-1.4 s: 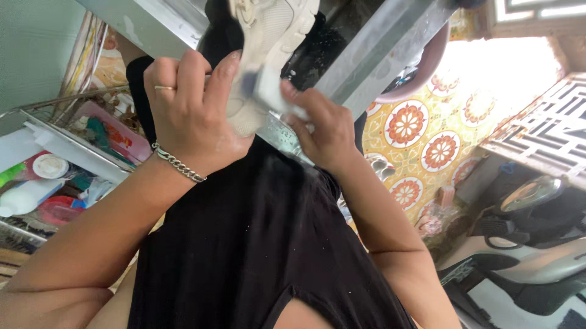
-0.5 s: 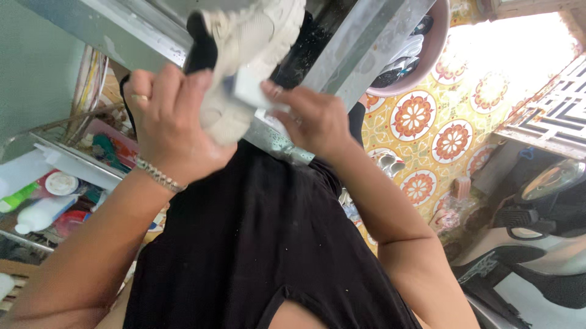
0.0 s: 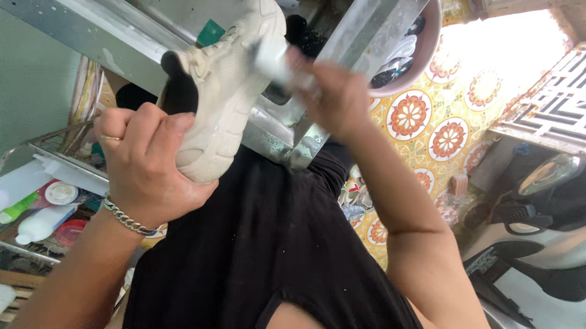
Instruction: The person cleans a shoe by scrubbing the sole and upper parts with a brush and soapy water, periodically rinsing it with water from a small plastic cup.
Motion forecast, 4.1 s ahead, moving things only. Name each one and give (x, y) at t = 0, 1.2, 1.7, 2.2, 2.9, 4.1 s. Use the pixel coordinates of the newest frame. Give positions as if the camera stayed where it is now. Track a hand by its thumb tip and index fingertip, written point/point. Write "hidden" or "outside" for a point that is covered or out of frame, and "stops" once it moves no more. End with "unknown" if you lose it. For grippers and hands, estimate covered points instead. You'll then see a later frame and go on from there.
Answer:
cream sneaker: (220, 90) (227, 72) (237, 69) (237, 64) (232, 65) (249, 61)
white scrub brush with blue bristles: (279, 64) (249, 111) (274, 103) (274, 115) (284, 104) (315, 101)
left hand: (215, 158)/(192, 124) (234, 141)/(201, 106) (248, 135)/(211, 97) (250, 130)/(213, 91) (244, 148)/(215, 93) (267, 134)/(257, 99)
right hand: (293, 83)/(296, 65) (274, 125)/(270, 99) (284, 125)/(280, 105) (283, 137)/(281, 113) (298, 123)/(298, 100) (316, 124)/(320, 105)

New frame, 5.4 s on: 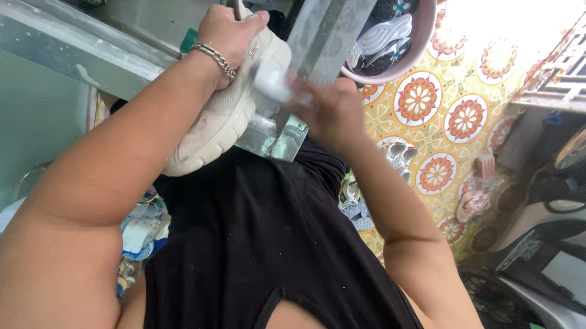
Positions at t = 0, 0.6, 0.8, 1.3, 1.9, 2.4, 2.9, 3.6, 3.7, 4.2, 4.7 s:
cream sneaker: (227, 105) (150, 76) (142, 93) (135, 135) (121, 99) (218, 99) (267, 129) (274, 129) stops
white scrub brush with blue bristles: (277, 86) (241, 1) (207, 42) stops
clear plastic measuring cup: hidden outside outside outside outside (350, 95) (324, 87) (283, 91) (284, 92) (289, 94) (295, 91)
left hand: (266, 14)/(265, 27) (173, 147)/(147, 102) (168, 173)/(135, 129) (160, 208)/(138, 167) (171, 169)/(147, 124) (244, 137)/(240, 116) (285, 151)/(281, 108) (298, 153)/(290, 110) stops
right hand: (294, 100)/(296, 80) (266, 32)/outside outside (7, 31)/(8, 10) (237, 16)/outside (355, 123)/(408, 63) (342, 120)/(402, 14) (324, 110)/(350, 16) (323, 110)/(349, 16) (331, 111)/(351, 21) (337, 106)/(355, 15)

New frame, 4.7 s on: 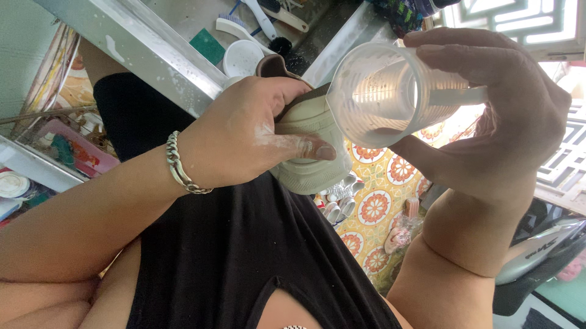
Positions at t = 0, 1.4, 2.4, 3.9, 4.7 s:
cream sneaker: (308, 128) (300, 127) (297, 104) (227, 91) (229, 92)
clear plastic measuring cup: (389, 94) (399, 80) (388, 116) (324, 129) (251, 103)
left hand: (331, 157)/(320, 116) (319, 159)/(312, 127) (304, 149)/(314, 95) (209, 121)/(204, 105) (228, 154)/(227, 105)
right hand: (377, 119)/(435, 47) (386, 112)/(444, 44) (370, 137)/(419, 77) (324, 156)/(355, 105) (270, 129)/(284, 87)

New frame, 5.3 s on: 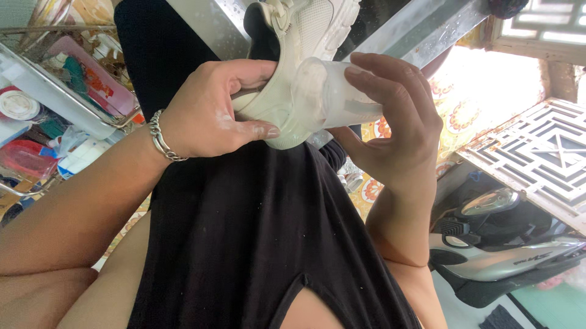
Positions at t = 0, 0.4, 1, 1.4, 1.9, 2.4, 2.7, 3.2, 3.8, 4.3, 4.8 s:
cream sneaker: (295, 57) (297, 58) (294, 52) outside outside outside outside outside stops
clear plastic measuring cup: (335, 93) (335, 96) (382, 100) (396, 108) (376, 92) (383, 95) (400, 70) outside outside outside outside
left hand: (276, 133)/(290, 77) (276, 134)/(290, 78) (268, 128)/(283, 66) (207, 90)/(194, 17) outside outside outside outside outside outside outside
right hand: (321, 116)/(353, 72) (320, 117)/(353, 76) (356, 133)/(424, 81) (367, 131)/(420, 80) (353, 122)/(396, 72) (359, 122)/(404, 73) (363, 98)/(431, 44) outside outside outside outside

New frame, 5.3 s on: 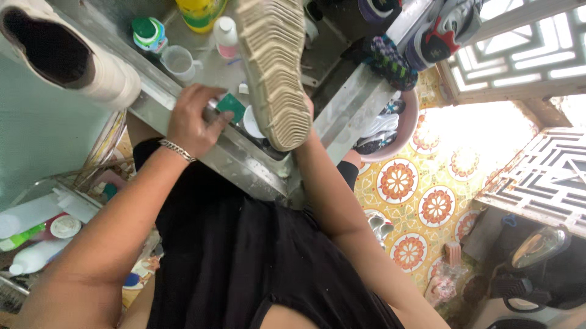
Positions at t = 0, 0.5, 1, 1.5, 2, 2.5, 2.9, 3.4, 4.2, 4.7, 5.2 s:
cream sneaker: (275, 69) (206, 86) (231, 120) (218, 112) (216, 107) (218, 105) (220, 110) (253, 120) (261, 122) (262, 121) (268, 122)
white scrub brush with blue bristles: (259, 96) (259, 96) (260, 98) (261, 99) (262, 101) (267, 110) (272, 118) (281, 132) (279, 135) (284, 139) (278, 158)
left hand: (232, 114)/(222, 93) (230, 118)/(203, 83) (229, 154)/(201, 105) (207, 160)/(183, 115) (218, 160)/(186, 119) (210, 151)/(206, 130) (214, 153)/(191, 118) (252, 167)/(235, 113) (256, 168)/(257, 116) (255, 169)/(256, 115) (263, 172)/(261, 114)
right hand: (295, 78)/(276, 72) (255, 80)/(259, 84) (250, 95)/(251, 90) (270, 93)/(269, 85) (271, 110)/(269, 104) (245, 119)/(229, 107) (268, 119)/(268, 113) (290, 154)/(291, 121) (285, 158)/(285, 132) (288, 163)/(283, 140) (285, 175)/(278, 151)

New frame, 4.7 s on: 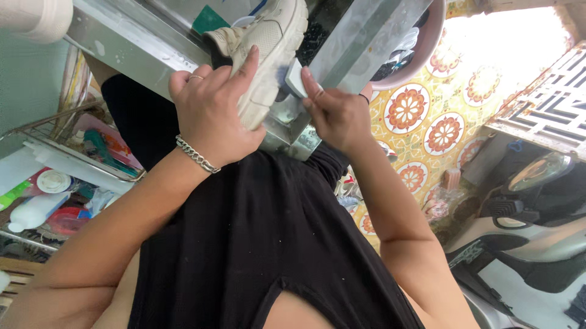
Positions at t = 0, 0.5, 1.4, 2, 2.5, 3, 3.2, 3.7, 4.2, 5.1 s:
cream sneaker: (266, 55) (274, 56) (280, 56) (294, 55) (297, 54) (299, 61) (300, 64) (301, 63) (306, 58) (294, 62)
white scrub brush with blue bristles: (295, 80) (288, 107) (296, 111) (286, 125) (289, 114) (318, 81) (329, 75) (342, 62) (337, 64) (310, 72)
left hand: (259, 120)/(256, 47) (269, 124)/(264, 45) (272, 122)/(272, 47) (262, 109)/(269, 45) (266, 112)/(272, 39) (274, 118)/(286, 46) (272, 120)/(291, 46) (272, 124)/(298, 51) (274, 127)/(303, 53) (266, 117)/(277, 33)
right hand: (299, 111)/(293, 82) (296, 127)/(288, 98) (301, 137)/(294, 111) (309, 129)/(295, 110) (314, 126)/(303, 97) (322, 106)/(330, 71) (323, 106)/(331, 71) (327, 100)/(338, 66) (329, 96)/(339, 63) (318, 101)/(328, 67)

